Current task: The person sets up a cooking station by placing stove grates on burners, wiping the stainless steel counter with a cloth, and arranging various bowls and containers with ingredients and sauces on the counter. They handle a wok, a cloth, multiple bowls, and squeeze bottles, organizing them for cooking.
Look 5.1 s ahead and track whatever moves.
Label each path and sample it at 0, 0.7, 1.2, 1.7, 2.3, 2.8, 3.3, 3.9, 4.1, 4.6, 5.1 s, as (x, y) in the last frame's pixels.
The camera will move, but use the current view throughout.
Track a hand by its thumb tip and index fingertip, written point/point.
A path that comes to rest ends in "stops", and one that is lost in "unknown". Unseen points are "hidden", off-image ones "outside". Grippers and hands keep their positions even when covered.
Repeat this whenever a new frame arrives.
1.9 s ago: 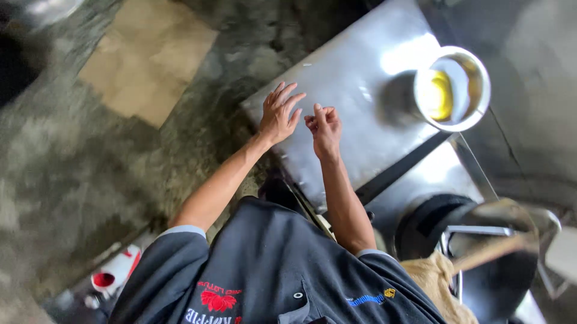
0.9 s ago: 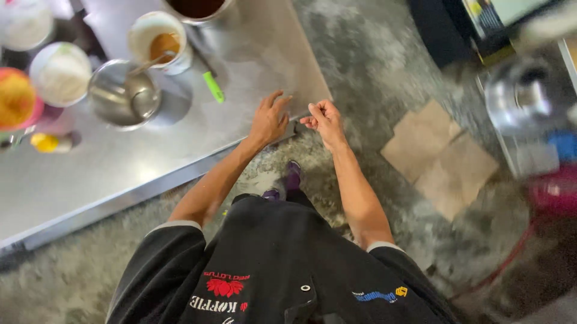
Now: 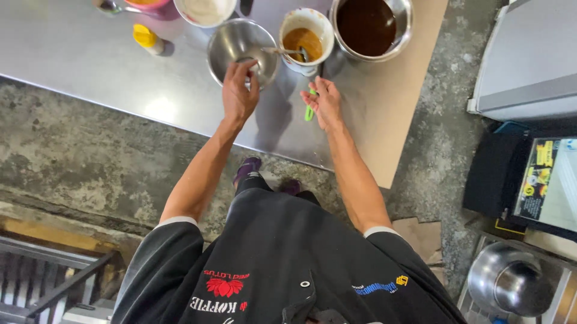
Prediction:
white tub of orange sauce with spoon: (306, 40) (311, 42) (351, 71) (374, 140) outside outside outside outside outside outside outside
empty steel bowl: (243, 54) (251, 58) (280, 44) (303, 27) stops
left hand: (253, 75)/(254, 61) (221, 55)/(218, 29) (252, 44)/(248, 22) (298, 90)/(298, 57) (370, 289)/(394, 295) outside outside outside outside outside outside
right hand: (318, 77)/(315, 79) (321, 74)/(315, 73) (351, 108)/(346, 104) (365, 169)/(360, 163) outside outside outside outside outside outside outside

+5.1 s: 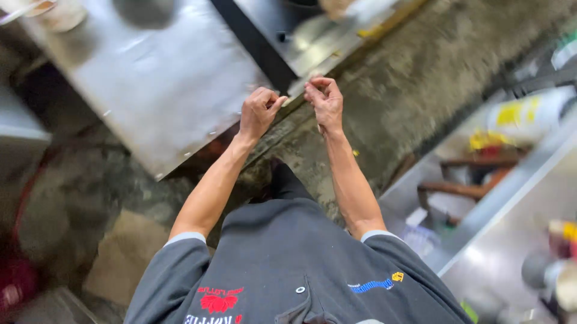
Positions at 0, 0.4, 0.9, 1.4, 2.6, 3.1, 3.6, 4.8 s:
white bowl of cream-colored granules: outside outside outside outside outside outside outside (257, 79)
white bowl of white powder with red logo: outside outside outside outside outside outside outside (318, 76)
left hand: (284, 98)/(278, 97) (406, 154)/(398, 149) (492, 219)/(502, 213) (522, 245)/(531, 240) outside outside (548, 199)/(545, 180) (250, 104)/(232, 90)
right hand: (309, 87)/(317, 82) (438, 162)/(436, 169) (506, 246)/(500, 246) (540, 289)/(535, 286) outside (563, 294)/(562, 300) (540, 269)/(547, 272) (335, 96)/(335, 82)

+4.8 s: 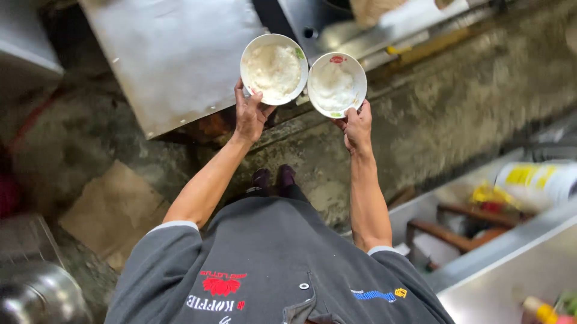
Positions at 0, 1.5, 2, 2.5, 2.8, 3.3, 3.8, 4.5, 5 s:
white bowl of cream-colored granules: (273, 69) (156, 34) (154, 27) (154, 27) (154, 27) (157, 18) (167, 13) stops
white bowl of white powder with red logo: (336, 85) (220, 76) (197, 92) (195, 88) (196, 89) (195, 84) (203, 80) (189, 73) (189, 73)
left hand: (260, 93)/(247, 74) (160, 61)/(142, 53) (161, 74)/(161, 66) (164, 82)/(161, 73) (161, 80)/(156, 74) (159, 74)/(158, 74) (168, 72)/(167, 72) (211, 63)/(198, 45) (350, 138)/(356, 129)
right hand: (348, 110)/(352, 95) (247, 80)/(241, 67) (225, 95)/(218, 81) (222, 89)/(216, 75) (200, 28)/(202, 28) (188, 11)/(191, 10) (199, 11)/(202, 8) (252, 43)/(259, 60) (385, 154)/(384, 155)

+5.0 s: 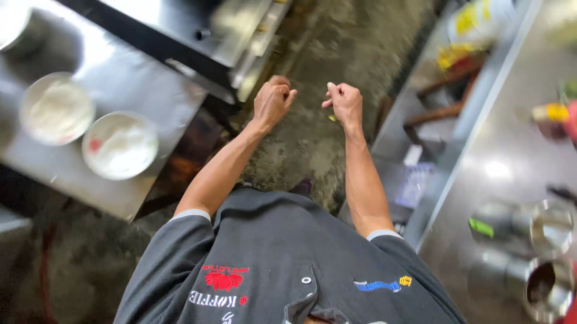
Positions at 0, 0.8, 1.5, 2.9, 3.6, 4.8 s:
red bowl of yellow powder: hidden hidden outside (470, 216) (269, 236) (184, 143)
left hand: (293, 96)/(291, 85) (450, 141)/(464, 128) (527, 102)/(546, 90) (480, 181)/(500, 193) (296, 233)/(292, 254) (227, 165)/(207, 171)
right hand: (331, 87)/(331, 89) (486, 154)/(480, 158) (575, 133)/(567, 134) (440, 219)/(440, 227) (261, 214)/(256, 213) (201, 138)/(197, 134)

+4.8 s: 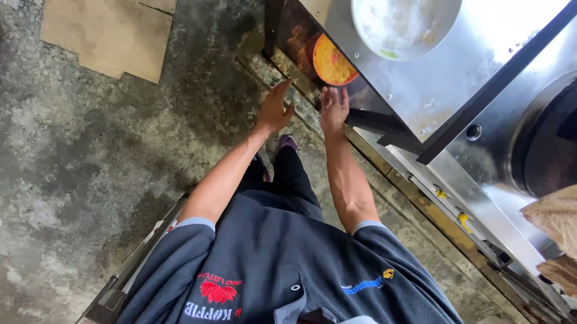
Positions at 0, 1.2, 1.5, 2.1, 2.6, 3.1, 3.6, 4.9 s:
left hand: (291, 105)/(289, 78) (159, 274)/(123, 290) outside outside outside outside outside outside
right hand: (336, 84)/(342, 79) (164, 249)/(160, 244) outside outside outside outside outside outside

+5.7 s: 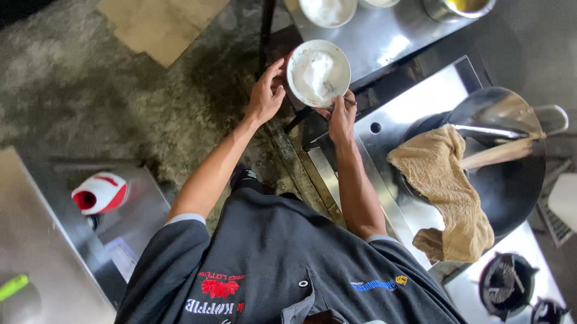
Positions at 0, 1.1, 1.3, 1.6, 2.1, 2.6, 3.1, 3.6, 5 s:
white bowl of white powder with red logo: (327, 9) outside outside outside outside outside hidden hidden hidden
white bowl of white powder with spoon: (318, 74) (348, 51) (349, 50) (346, 43) (346, 43) (346, 43) hidden hidden hidden
left hand: (282, 87)/(279, 59) (309, 33)/(301, 18) (309, 39)/(304, 23) (291, 44)/(285, 24) (205, 117)/(181, 106) (138, 272)/(103, 288) outside outside outside
right hand: (336, 96)/(337, 85) (351, 82)/(359, 80) (357, 85)/(348, 83) (317, 77)/(305, 86) (231, 99)/(230, 93) (129, 246)/(132, 240) outside outside outside

